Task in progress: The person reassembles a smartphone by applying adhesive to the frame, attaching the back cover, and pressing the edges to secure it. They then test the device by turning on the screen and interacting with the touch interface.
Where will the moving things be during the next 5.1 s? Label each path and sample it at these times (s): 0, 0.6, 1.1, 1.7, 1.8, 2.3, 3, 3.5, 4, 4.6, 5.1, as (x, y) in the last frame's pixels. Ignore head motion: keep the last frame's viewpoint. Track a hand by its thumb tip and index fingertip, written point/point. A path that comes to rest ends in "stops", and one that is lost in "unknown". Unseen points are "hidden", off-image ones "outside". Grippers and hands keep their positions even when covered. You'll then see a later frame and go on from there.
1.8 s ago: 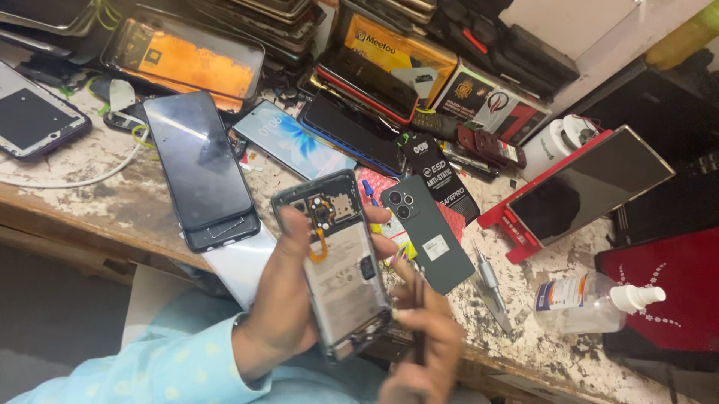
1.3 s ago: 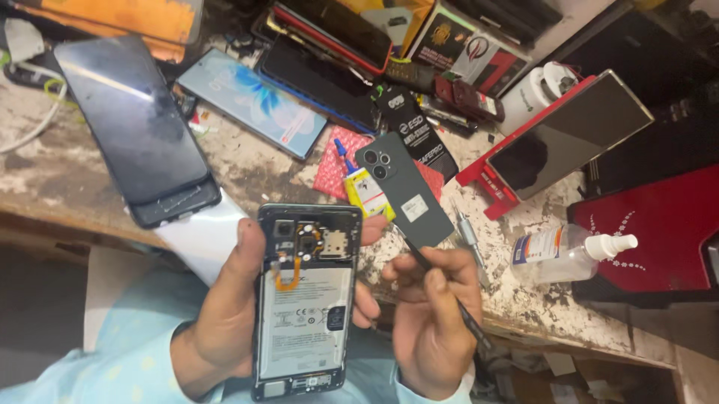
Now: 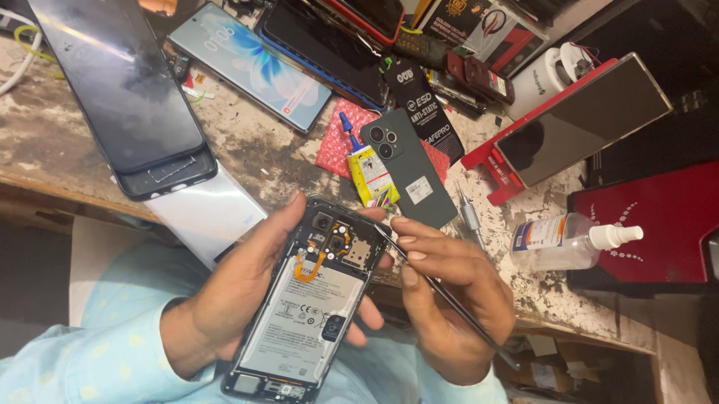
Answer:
opened smartphone with exposed battery: (303, 305) (299, 318) (297, 317) (299, 320) (300, 319) (300, 320) (306, 324) (313, 322) stops
black tweezers: (449, 297) (454, 309) (447, 298) (444, 299) (452, 306) (452, 307) (428, 301) (478, 302) (400, 267) (539, 256) (435, 264)
left hand: (290, 194)/(378, 224) (308, 207)/(387, 225) (311, 207)/(384, 225) (312, 210)/(381, 228) (313, 208)/(385, 228) (316, 208)/(387, 226) (333, 216)/(395, 235) (326, 212)/(399, 231) (325, 213)/(388, 264) (321, 204)/(400, 230) (333, 220)/(388, 266)
right hand: (408, 267)/(417, 260) (400, 273)/(410, 268) (399, 272)/(409, 267) (399, 272)/(409, 271) (406, 276)/(417, 274) (408, 277)/(420, 278) (390, 274)/(403, 269) (424, 271)/(431, 268) (389, 252)/(389, 240) (581, 241)/(524, 241) (401, 246)/(395, 227)

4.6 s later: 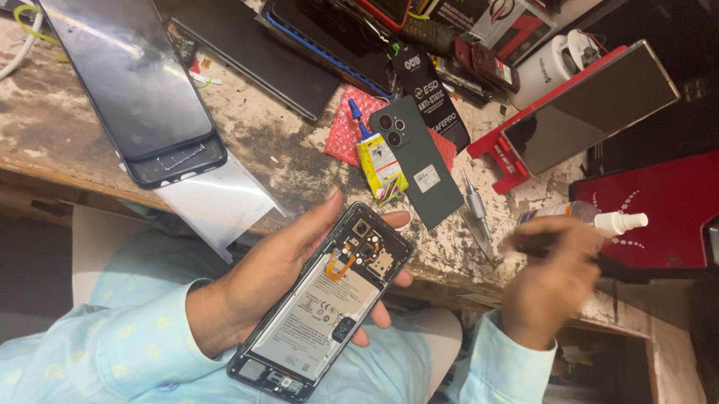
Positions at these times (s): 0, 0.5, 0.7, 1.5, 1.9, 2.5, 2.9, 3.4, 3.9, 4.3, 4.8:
opened smartphone with exposed battery: (320, 305) (320, 307) (318, 315) (318, 326) (323, 320) (328, 326) (319, 336) (323, 326) (348, 268) (338, 243) (345, 238)
black tweezers: (545, 245) (443, 252) (416, 252) (433, 278) (455, 364) (457, 287) (411, 298) (545, 312) (550, 328) (476, 349) (419, 323)
left hand: (329, 190)/(407, 218) (340, 208)/(394, 254) (335, 210)/(387, 264) (353, 215)/(392, 291) (351, 214)/(409, 262) (349, 204)/(408, 275) (353, 219)/(394, 294) (348, 207)/(417, 266) (314, 156)/(415, 185) (282, 134)/(382, 145) (300, 147)/(383, 164)
right hand: (588, 230)/(530, 230) (409, 233)/(403, 214) (372, 239)/(375, 227) (391, 246)/(420, 247) (410, 312)/(448, 330) (408, 262)/(432, 254) (388, 282)/(387, 261) (514, 249)/(546, 262) (575, 293)/(522, 268) (460, 316)/(458, 288) (374, 305)/(392, 282)

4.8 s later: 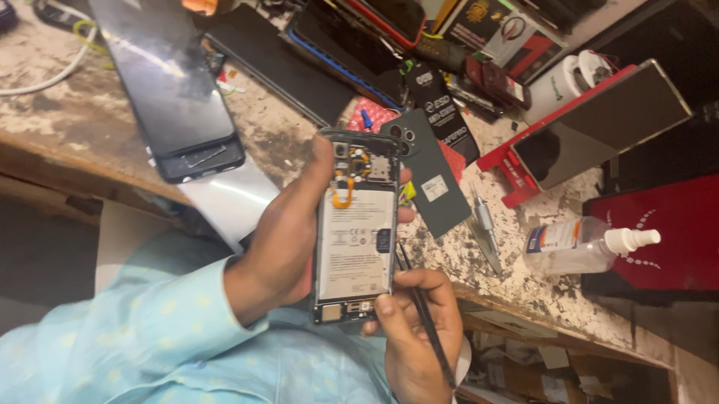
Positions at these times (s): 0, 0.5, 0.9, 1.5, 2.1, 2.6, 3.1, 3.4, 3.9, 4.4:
opened smartphone with exposed battery: (355, 228) (341, 219) (335, 212) (335, 220) (333, 235) (330, 238) (331, 227) (331, 227) (333, 226) (331, 213)
black tweezers: (426, 318) (454, 318) (444, 334) (432, 336) (424, 324) (420, 323) (445, 302) (410, 280) (410, 270) (471, 305)
left hand: (316, 143)/(391, 163) (350, 197)/(371, 167) (346, 193)/(368, 163) (349, 201)/(366, 173) (348, 218)/(365, 193) (344, 222)/(359, 197) (349, 223)/(368, 193) (353, 226)/(368, 197) (353, 221)/(369, 196) (351, 206)/(362, 183)
right hand: (382, 300)/(400, 279) (459, 317)/(450, 274) (409, 291)/(425, 276) (403, 288)/(417, 282) (398, 277)/(411, 271) (398, 284)/(409, 276) (412, 254)/(411, 237) (388, 243)/(392, 237) (400, 240)/(398, 244) (454, 283)/(448, 274)

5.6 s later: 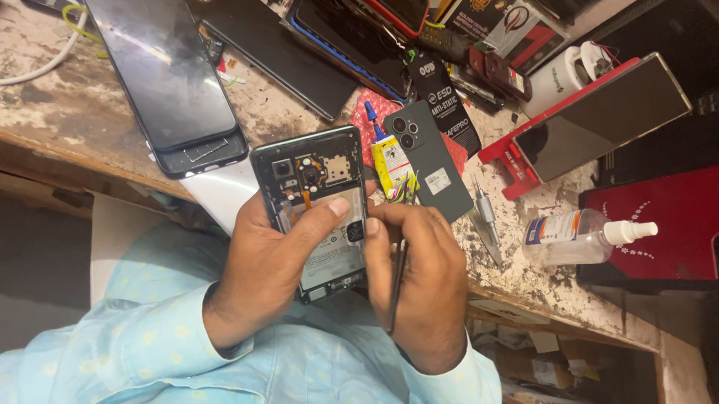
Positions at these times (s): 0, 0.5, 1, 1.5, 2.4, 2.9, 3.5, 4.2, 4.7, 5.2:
opened smartphone with exposed battery: (317, 213) (324, 218) (296, 207) (279, 204) (312, 220) (330, 257) (319, 264) (348, 257) (344, 268) (342, 267)
black tweezers: (400, 260) (383, 254) (485, 294) (466, 250) hidden hidden (445, 252) hidden hidden hidden
yellow glue tube: (393, 167) (393, 167) (393, 167) (393, 167) (404, 189) (430, 213) (519, 220) (469, 218) (429, 215) (431, 211)
left hand: (333, 209)/(352, 186) (345, 215)/(354, 187) (313, 192)/(328, 164) (290, 178)/(308, 153) (324, 197)/(345, 182) (343, 230)/(366, 222) (336, 229)/(353, 220) (339, 196)/(389, 214) (318, 185)/(395, 192) (309, 185)/(384, 180)
right hand: (374, 225)/(377, 213) (380, 225)/(384, 217) (466, 262)/(476, 272) (475, 256)/(489, 229) (413, 201)/(425, 179) (459, 210)/(440, 206) (518, 205)/(490, 208) (481, 204)/(454, 210) (438, 198)/(413, 199) (434, 194)/(418, 204)

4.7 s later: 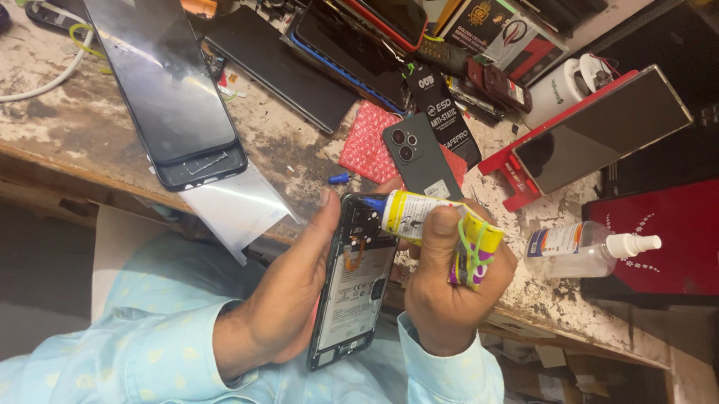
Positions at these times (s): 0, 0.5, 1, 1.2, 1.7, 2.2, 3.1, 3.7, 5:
opened smartphone with exposed battery: (353, 281) (350, 280) (352, 282) (353, 277) (350, 276) (346, 275) (339, 259) (336, 245) (326, 220)
yellow glue tube: (438, 228) (441, 223) (461, 228) (471, 225) (478, 225) (473, 230) (462, 247) (462, 260) (460, 295)
left hand: (326, 198)/(403, 204) (318, 198)/(391, 192) (313, 200)/(387, 193) (309, 189)/(393, 182) (297, 187)/(386, 181) (293, 181)/(386, 181) (277, 165)/(376, 158) (269, 148)/(377, 157) (247, 123)/(359, 102)
right hand: (447, 211)/(421, 212) (442, 207)/(426, 216) (462, 207)/(443, 225) (471, 206)/(452, 219) (478, 205)/(461, 214) (476, 209)/(455, 222) (462, 224)/(447, 248) (460, 235)/(447, 256) (460, 264)/(450, 286)

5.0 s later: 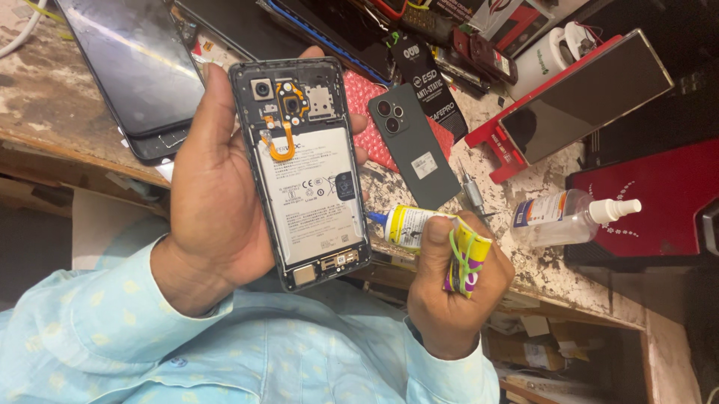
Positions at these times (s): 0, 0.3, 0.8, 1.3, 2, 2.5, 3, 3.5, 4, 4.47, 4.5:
opened smartphone with exposed battery: (301, 174) (292, 163) (282, 146) (288, 142) (290, 148) (305, 167) (316, 186) (323, 199) (328, 218) (331, 227) (332, 227)
yellow glue tube: (436, 237) (436, 244) (438, 256) (416, 274) (380, 282) (375, 263) (377, 244) (377, 230) (383, 209) (396, 179) (396, 179)
left hand: (212, 69)/(330, 48) (193, 52)/(311, 48) (170, 48)/(301, 60) (175, 39)/(307, 75) (190, 49)/(292, 63) (219, 81)/(309, 46) (245, 109)/(327, 76) (261, 122)/(336, 94) (280, 140)/(351, 118) (288, 149)/(363, 130) (288, 149)/(363, 131)
right hand: (438, 214)/(431, 241) (436, 222)/(430, 245) (438, 235)/(432, 258) (412, 254)/(422, 266) (374, 265)/(385, 260) (369, 243)/(381, 254) (375, 223)/(378, 238) (375, 208)/(379, 228) (382, 187)/(383, 210) (396, 155)/(396, 180) (396, 154)/(397, 178)

